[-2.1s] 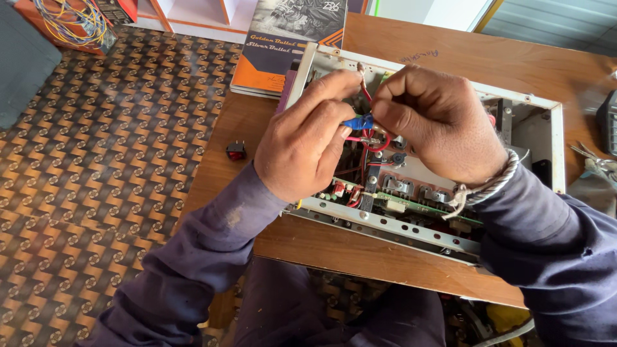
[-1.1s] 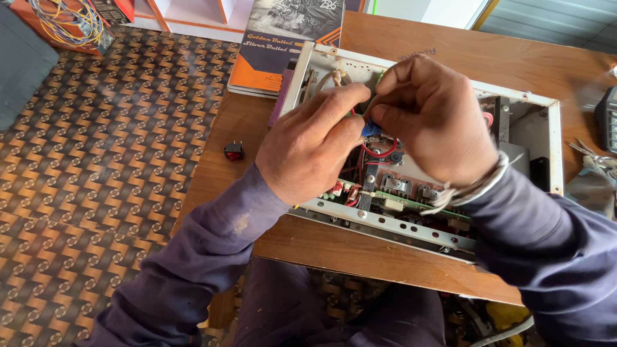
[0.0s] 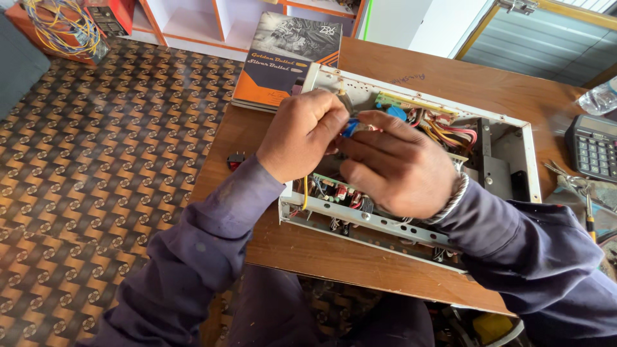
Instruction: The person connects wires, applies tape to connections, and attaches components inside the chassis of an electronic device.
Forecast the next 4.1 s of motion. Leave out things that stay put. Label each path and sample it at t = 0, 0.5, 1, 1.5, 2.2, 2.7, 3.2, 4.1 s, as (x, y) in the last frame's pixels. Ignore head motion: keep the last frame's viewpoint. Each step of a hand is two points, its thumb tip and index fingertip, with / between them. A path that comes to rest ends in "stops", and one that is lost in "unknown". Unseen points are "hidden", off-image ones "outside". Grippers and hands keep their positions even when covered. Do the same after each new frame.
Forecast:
blue electrical tape strip: (350, 127) (345, 131) (349, 135) (346, 134) (366, 134) (345, 129) (346, 140) (371, 134)
red wire with tan sleeved terminal: (366, 126) (358, 121) (373, 133) (367, 149) (383, 161) (368, 122) (371, 133) (391, 151)
blue wire with sleeved terminal: (341, 126) (328, 119) (328, 126) hidden hidden hidden (325, 127) hidden
left hand: (342, 115)/(339, 122) (340, 127)/(339, 122) (348, 131)/(340, 121) (338, 134)/(337, 119) (351, 150)/(350, 146) (335, 117)/(330, 118) (346, 131)/(331, 128) (362, 156)/(350, 151)
right hand: (350, 172)/(357, 165) (344, 184)/(351, 174) (397, 98)/(387, 96) (361, 143)/(345, 126) (374, 113)/(373, 114) (348, 183)/(347, 169) (383, 148)/(375, 138) (383, 119)/(383, 110)

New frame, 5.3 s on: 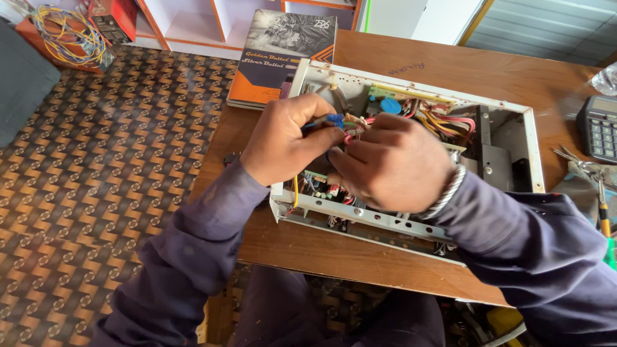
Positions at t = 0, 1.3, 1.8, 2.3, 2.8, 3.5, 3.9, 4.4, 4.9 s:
blue electrical tape strip: (335, 120) (364, 129) (349, 135) (340, 136) (338, 135) (338, 136) (342, 141) (344, 154) (367, 125)
red wire with tan sleeved terminal: (362, 123) (383, 149) (366, 124) (356, 129) (356, 130) (363, 130) (362, 133) (368, 147) (385, 152)
blue wire with sleeved terminal: (313, 124) hidden hidden hidden hidden hidden (320, 119) (328, 128) hidden
left hand: (339, 131)/(334, 124) (351, 159)/(339, 157) (340, 120)/(340, 132) (338, 110)/(337, 117) (336, 105)/(330, 115) (341, 103)/(332, 117) (339, 124)/(334, 118) (349, 127)/(333, 119) (353, 131)/(347, 134)
right hand: (340, 169)/(346, 152) (372, 91)/(376, 93) (365, 157)/(364, 163) (354, 180)/(364, 171) (349, 181)/(356, 174) (332, 181)/(361, 171) (334, 201)/(345, 182) (351, 149)/(342, 141) (389, 98)/(390, 104)

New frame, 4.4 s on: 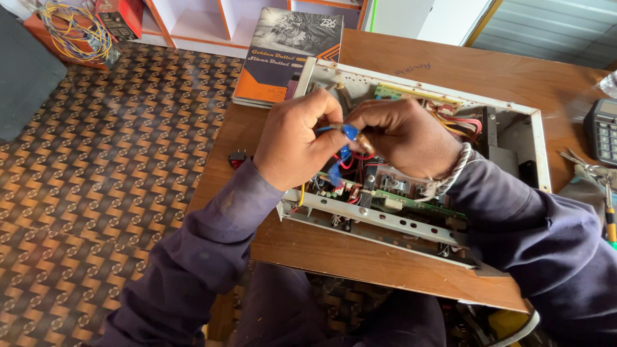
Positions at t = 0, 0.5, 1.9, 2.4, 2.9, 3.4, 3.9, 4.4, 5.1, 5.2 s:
blue electrical tape strip: (344, 154) (367, 125) outside (546, 182) hidden hidden hidden hidden hidden (602, 182)
red wire with tan sleeved terminal: (368, 147) (385, 152) (362, 138) (370, 140) (374, 137) (377, 140) (375, 145) stops
blue wire with sleeved terminal: (328, 128) hidden (334, 124) (347, 125) (349, 123) (351, 128) (348, 131) stops
left hand: (349, 128)/(333, 119) (353, 131)/(347, 134) (323, 120)/(327, 114) (335, 122)/(339, 119) (336, 120)/(340, 117) (340, 124)/(340, 124) (337, 127)/(339, 123) (335, 127)/(335, 125) stops
right hand: (351, 149)/(343, 142) (389, 98)/(390, 104) outside outside (530, 171)/(537, 176) (590, 175)/(592, 171) (606, 184)/(596, 181) (597, 186)/(586, 181) (608, 175)/(593, 200) (594, 175)/(596, 169)

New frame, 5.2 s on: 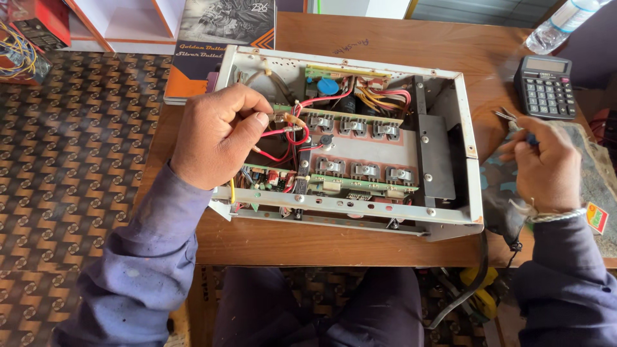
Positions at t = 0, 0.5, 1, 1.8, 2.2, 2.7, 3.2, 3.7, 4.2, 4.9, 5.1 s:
blue electrical tape strip: (531, 140) (504, 140) hidden hidden hidden hidden hidden hidden hidden hidden hidden
red wire with tan sleeved terminal: (306, 129) (304, 127) (302, 126) (303, 134) (293, 131) (282, 136) (278, 137) (279, 128) (283, 125) (283, 136) (284, 134)
blue wire with sleeved terminal: (276, 118) (275, 116) (275, 117) (271, 134) hidden hidden hidden hidden (245, 139) (256, 143) (259, 144)
left hand: (261, 116)/(263, 116) (261, 113)/(262, 114) (262, 119)/(268, 111) (260, 119)/(255, 90) (293, 138)/(281, 126) (286, 143)/(269, 141) (268, 136)/(265, 125) (273, 129)/(260, 125) (281, 137)/(258, 115) (280, 136)/(277, 148) (279, 139)/(277, 153)
right hand: (521, 134)/(525, 128) (490, 139)/(497, 130) (390, 126)/(393, 109) (312, 129)/(307, 126) (298, 141)/(289, 126) (284, 141)/(285, 128) (282, 137)/(286, 127) (284, 135)/(290, 122) (294, 129)/(301, 127) (281, 142)/(287, 134) (284, 137)/(288, 130)

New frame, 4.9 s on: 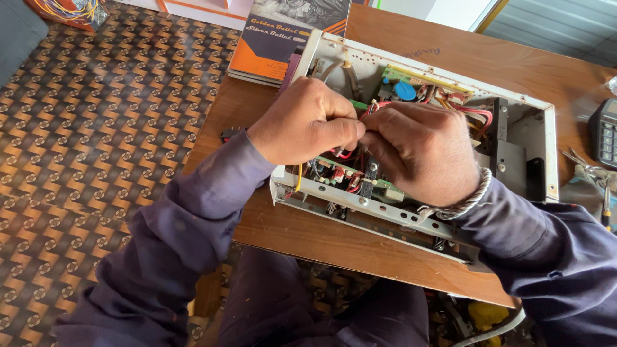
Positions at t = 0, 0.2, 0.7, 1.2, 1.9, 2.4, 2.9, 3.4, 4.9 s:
red wire with tan sleeved terminal: (363, 130) (367, 129) (405, 108) (370, 120) (370, 119) (372, 113) (371, 110) (369, 116) (358, 114)
blue wire with sleeved terminal: (349, 133) (353, 135) (362, 140) (360, 141) stops
left hand: (361, 129)/(350, 141) (362, 133)/(350, 146) (353, 143)/(341, 150) (371, 127)/(354, 129) (369, 125)/(342, 137) (366, 106)/(340, 141) (361, 109)/(365, 97) (371, 121)/(359, 112) (353, 116)/(347, 113)
right hand: (362, 136)/(370, 129) (367, 132)/(373, 125) (411, 85)/(411, 92) (368, 131)/(380, 132) (372, 122)/(382, 116) (374, 109)/(387, 114) (377, 115)/(385, 123) (352, 138)/(358, 135) (361, 128)/(357, 133)

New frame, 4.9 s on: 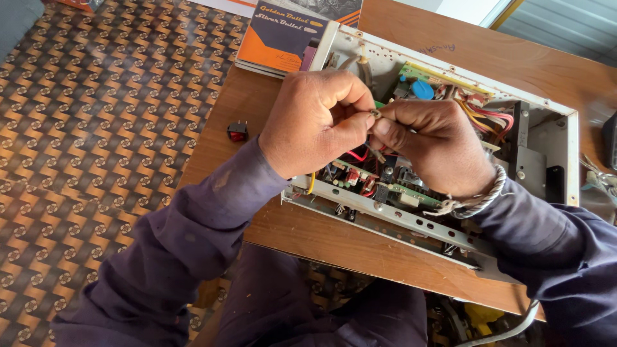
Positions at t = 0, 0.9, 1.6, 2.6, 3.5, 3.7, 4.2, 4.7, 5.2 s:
red wire with tan sleeved terminal: (374, 114) (373, 128) (381, 119) (380, 118) (376, 118) (376, 118) (395, 109) (437, 111) hidden
red wire with metal terminal: hidden hidden hidden hidden hidden hidden (366, 129) (381, 122) (364, 99)
left hand: (370, 115)/(363, 113) (364, 128)/(358, 128) (382, 130)/(387, 113) (375, 114)/(380, 104) (369, 116)/(365, 109) (369, 116)/(365, 108) (361, 92)/(381, 65) (371, 123)/(374, 120) (354, 101)/(367, 94)
right hand: (376, 128)/(371, 133) (377, 135)/(372, 137) (389, 122)/(376, 135) (386, 133)/(382, 125) (378, 132)/(387, 131) (378, 132)/(389, 129) (395, 127)/(396, 128) (439, 121)/(436, 111) (412, 180)/(400, 158)

